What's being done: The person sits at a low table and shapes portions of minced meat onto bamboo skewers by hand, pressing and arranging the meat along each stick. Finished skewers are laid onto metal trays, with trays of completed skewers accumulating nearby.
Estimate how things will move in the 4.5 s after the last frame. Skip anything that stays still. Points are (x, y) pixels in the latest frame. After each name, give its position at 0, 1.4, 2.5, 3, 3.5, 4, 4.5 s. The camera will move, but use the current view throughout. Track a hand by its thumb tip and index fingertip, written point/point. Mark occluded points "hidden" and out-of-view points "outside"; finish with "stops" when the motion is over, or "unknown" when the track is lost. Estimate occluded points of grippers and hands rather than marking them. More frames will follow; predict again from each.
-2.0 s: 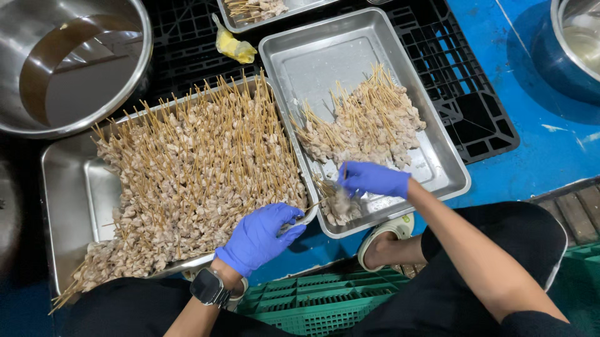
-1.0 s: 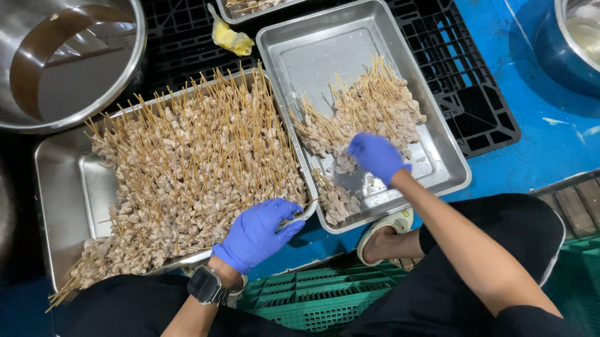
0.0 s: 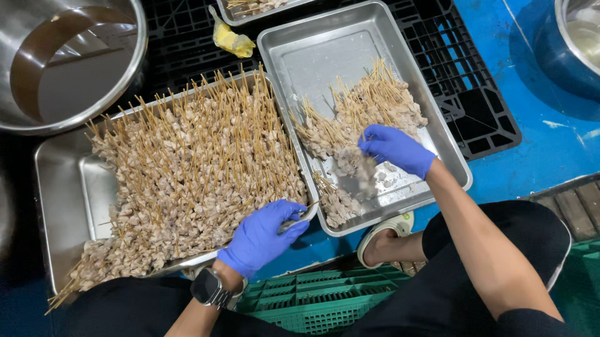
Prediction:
meat skewer: (366, 170) (323, 184) (308, 186) (310, 192) (308, 193) (310, 193) (310, 199)
left hand: (306, 226)/(302, 210) (298, 192)/(302, 181) (302, 194)/(303, 186) (299, 191)/(305, 188) (297, 190)/(301, 191) (298, 190)/(303, 190) (301, 193)/(303, 196)
right hand: (363, 147)/(361, 149) (320, 180)/(308, 171) (308, 198)/(305, 178) (314, 188)/(308, 183) (312, 194)/(305, 187) (316, 187)/(306, 185) (311, 195)/(307, 187)

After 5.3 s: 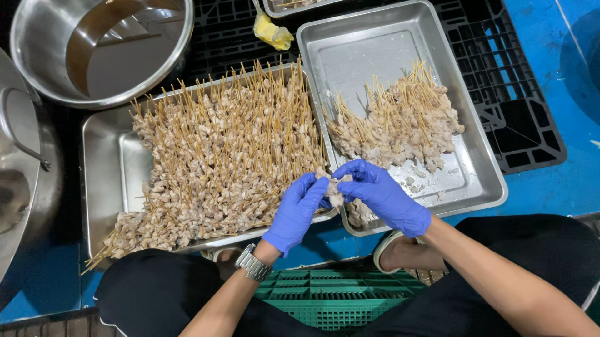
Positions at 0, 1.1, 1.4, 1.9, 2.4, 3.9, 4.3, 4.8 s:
large bunch of meat skewers: (359, 214) (359, 214) (359, 214) (365, 209) (364, 209) (374, 176) (363, 183) (525, 160)
meat skewer: (337, 190) (389, 196) (365, 203) hidden hidden hidden hidden hidden
small piece of pale meat: (322, 175) (324, 183) (319, 182) (319, 181) (318, 180) (326, 183) (343, 178) hidden
left hand: (324, 185)/(330, 186) (315, 180)/(323, 179) (312, 178)/(322, 175) (311, 178)/(319, 172) (307, 174)/(316, 170) (328, 193)/(323, 179) (342, 189)/(340, 170) (369, 154)/(361, 137)
right hand: (342, 188)/(337, 179) (398, 197)/(393, 185) (352, 191)/(354, 173) (343, 190)/(343, 183) (341, 183)/(345, 178) (388, 162)/(383, 153) (372, 167)/(362, 153) (440, 132)/(441, 124)

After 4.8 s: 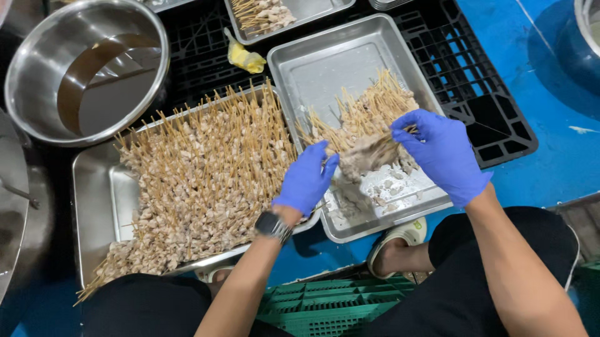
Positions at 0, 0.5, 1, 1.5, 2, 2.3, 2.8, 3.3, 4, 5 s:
large bunch of meat skewers: (366, 155) (376, 157) (346, 180) (334, 186) (334, 167) (141, 179) hidden hidden (136, 256) hidden
left hand: (339, 162)/(331, 147) (332, 173)/(331, 171) (339, 183)/(336, 179) (331, 176)/(326, 171) (68, 218)/(66, 202) (47, 263)/(47, 256) (4, 294)/(2, 285) (5, 295)/(4, 285) (7, 286)/(9, 271) (15, 283)/(11, 274)
right hand: (396, 136)/(397, 127) (402, 134)/(405, 128) (349, 182)/(349, 179) (338, 181)/(335, 174) (362, 153)/(360, 143) (186, 152)/(185, 141) (113, 224)/(111, 221) (96, 223)/(112, 216) (127, 242)/(121, 234) (94, 214)/(114, 204)

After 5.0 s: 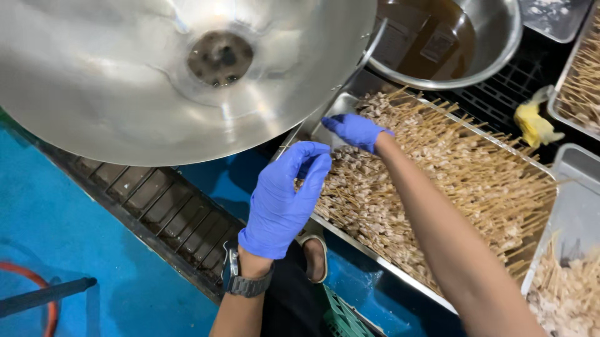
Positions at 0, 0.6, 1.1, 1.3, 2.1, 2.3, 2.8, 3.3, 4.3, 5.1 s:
left hand: (327, 164)/(323, 150) (413, 190)/(411, 173) outside outside outside outside outside outside outside outside
right hand: (320, 120)/(325, 121) outside outside outside (538, 302)/(540, 298) (542, 304)/(541, 302) (554, 314)/(551, 310) (549, 317)/(547, 313) (538, 328)/(551, 318) (532, 326)/(546, 320)

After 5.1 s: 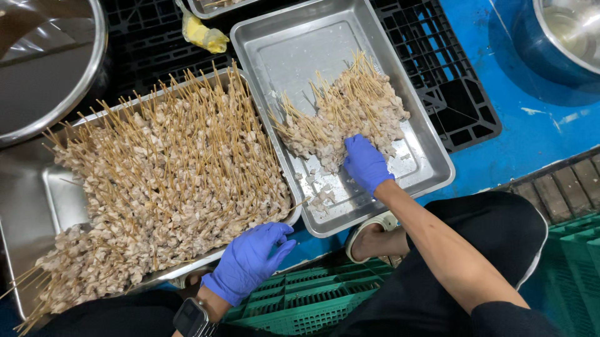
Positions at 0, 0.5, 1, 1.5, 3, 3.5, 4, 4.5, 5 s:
small bunch of meat skewers: hidden hidden hidden hidden (378, 133) (361, 116) (303, 165) (294, 162) (298, 159)
left hand: (292, 247)/(288, 232) (290, 247)/(285, 233) (289, 244)/(282, 230) (290, 247)/(284, 233) (290, 246)/(286, 232) (295, 242)/(291, 226) (296, 179)/(292, 167) (298, 182)/(297, 173) (291, 180)/(293, 170)
right hand: (347, 159)/(349, 147) (347, 155)/(351, 142) (346, 160)/(349, 150) (351, 196)/(347, 181) (370, 148)/(385, 130) (359, 133)/(363, 126) (305, 185)/(306, 157) (301, 168)/(304, 152) (312, 150)/(304, 139)

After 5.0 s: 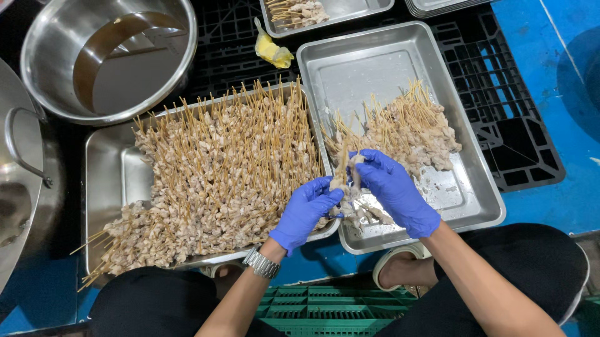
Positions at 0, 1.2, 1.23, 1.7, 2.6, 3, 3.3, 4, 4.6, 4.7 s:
small bunch of meat skewers: (347, 174) (339, 169) (342, 169) (350, 176) (376, 175) (370, 200) (360, 201) (379, 185) stops
left hand: (337, 193)/(340, 184) (329, 187)/(330, 176) (331, 189)/(332, 177) (334, 192)/(332, 181) (340, 201)/(336, 176) (338, 198)/(337, 184) (333, 197)/(330, 181) (332, 198)/(331, 187) stops
right hand: (362, 167)/(355, 156) (355, 174)/(349, 165) (354, 176)/(347, 165) (343, 185)/(344, 176) (379, 157)/(375, 160) (368, 201)/(373, 192) (358, 204)/(365, 196) (391, 187)/(395, 184) (391, 187)/(392, 183) (393, 185)/(392, 180)

